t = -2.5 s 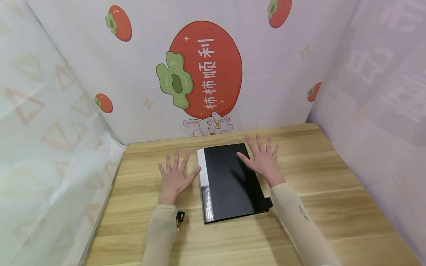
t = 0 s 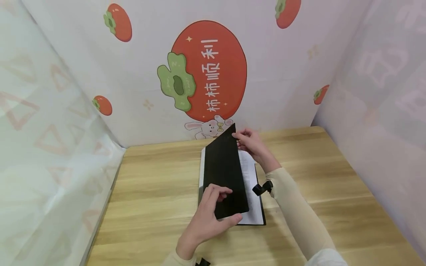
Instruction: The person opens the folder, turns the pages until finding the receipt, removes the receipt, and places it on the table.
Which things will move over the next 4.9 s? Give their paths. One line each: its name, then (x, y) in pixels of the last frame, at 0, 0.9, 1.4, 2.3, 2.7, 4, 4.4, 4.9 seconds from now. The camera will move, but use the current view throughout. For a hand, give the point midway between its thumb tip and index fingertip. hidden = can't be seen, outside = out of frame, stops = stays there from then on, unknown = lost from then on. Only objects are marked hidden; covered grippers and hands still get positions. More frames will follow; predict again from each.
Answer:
black folder: (226, 180) (212, 185) (199, 188) stops
white page with small print: (249, 185) (249, 185) (249, 185) (249, 185) (249, 185) (249, 185) (249, 185) (231, 185)
left hand: (235, 205) (202, 200) (158, 200) (125, 209) (129, 217) (174, 202) (234, 215) (237, 221)
right hand: (234, 135) (219, 136) (242, 145) (251, 151) stops

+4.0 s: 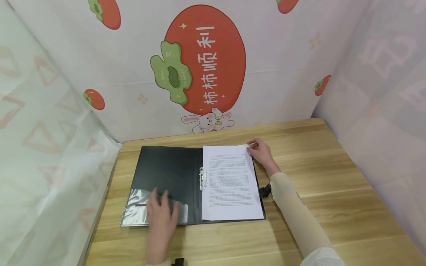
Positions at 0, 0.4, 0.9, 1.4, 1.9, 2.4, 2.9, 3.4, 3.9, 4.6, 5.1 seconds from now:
white page with small print: (230, 182) (230, 182) (230, 182) (229, 180) (225, 177) (218, 178) (197, 176) (186, 182) stops
white page with small print: hidden hidden hidden hidden (234, 179) (234, 179) (234, 179) (234, 179) (234, 179) (234, 179) (219, 179)
left hand: (172, 199) (233, 212) (236, 217) (234, 218) (230, 201) (221, 200) (184, 193) (160, 199) (162, 206) stops
right hand: (249, 146) (248, 146) (248, 146) (245, 146) (231, 140) (213, 139) (229, 136) (248, 143) (248, 144) (247, 144) (244, 144)

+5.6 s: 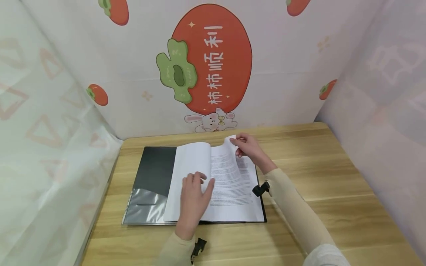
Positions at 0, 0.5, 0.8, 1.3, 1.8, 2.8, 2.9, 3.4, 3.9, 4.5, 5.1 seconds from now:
white page with small print: (229, 178) (226, 176) (224, 176) (226, 175) (222, 174) (192, 182) stops
white page with small print: (251, 185) (251, 185) (251, 185) (251, 185) (251, 185) (251, 185) (251, 185) (251, 185) (236, 178) (210, 192) (239, 196)
left hand: (208, 182) (232, 190) (231, 198) (231, 200) (218, 197) (170, 203) (170, 204) (168, 204) (180, 197) (224, 192) (240, 186)
right hand: (233, 141) (225, 139) (223, 137) (223, 134) (248, 136) (251, 145) (251, 145) (250, 145) (248, 143) (229, 137) (219, 142)

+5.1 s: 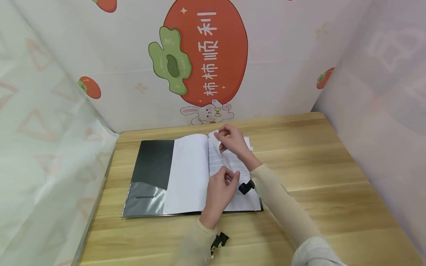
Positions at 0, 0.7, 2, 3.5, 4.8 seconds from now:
white page with small print: (225, 166) (219, 169) (190, 172) (188, 175) (186, 175)
white page with small print: (249, 198) (249, 198) (249, 198) (249, 198) (231, 174)
left hand: (236, 176) (226, 186) (172, 183) (168, 191) (168, 191)
right hand: (215, 133) (217, 127) (246, 138) stops

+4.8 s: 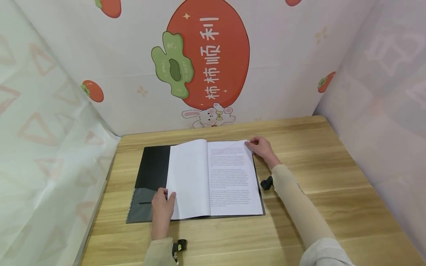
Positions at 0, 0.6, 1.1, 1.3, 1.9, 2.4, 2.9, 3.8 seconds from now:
white page with small print: (233, 177) (233, 175) (228, 173) (224, 171) (216, 167) (215, 169) (205, 170) (195, 173)
left hand: (170, 195) (168, 194) (180, 187) (197, 184) (222, 195) (208, 193) (189, 191) (169, 191)
right hand: (248, 143) (246, 137) (235, 130) (231, 129) (217, 127) (226, 121) (242, 134) (249, 142)

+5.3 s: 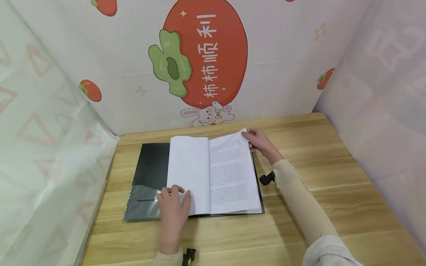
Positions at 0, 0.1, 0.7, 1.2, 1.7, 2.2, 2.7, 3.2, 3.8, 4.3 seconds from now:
white page with small print: (232, 173) (230, 172) (221, 166) (219, 168) (216, 169) (206, 170) (190, 172) (187, 176) stops
left hand: (186, 195) (193, 192) (231, 195) (225, 196) (219, 196) (209, 195) (175, 194) (172, 199) (174, 202) (185, 193)
right hand: (243, 135) (241, 133) (223, 130) (216, 128) (229, 126) (245, 140) (248, 140) (248, 141) (247, 143) (243, 140)

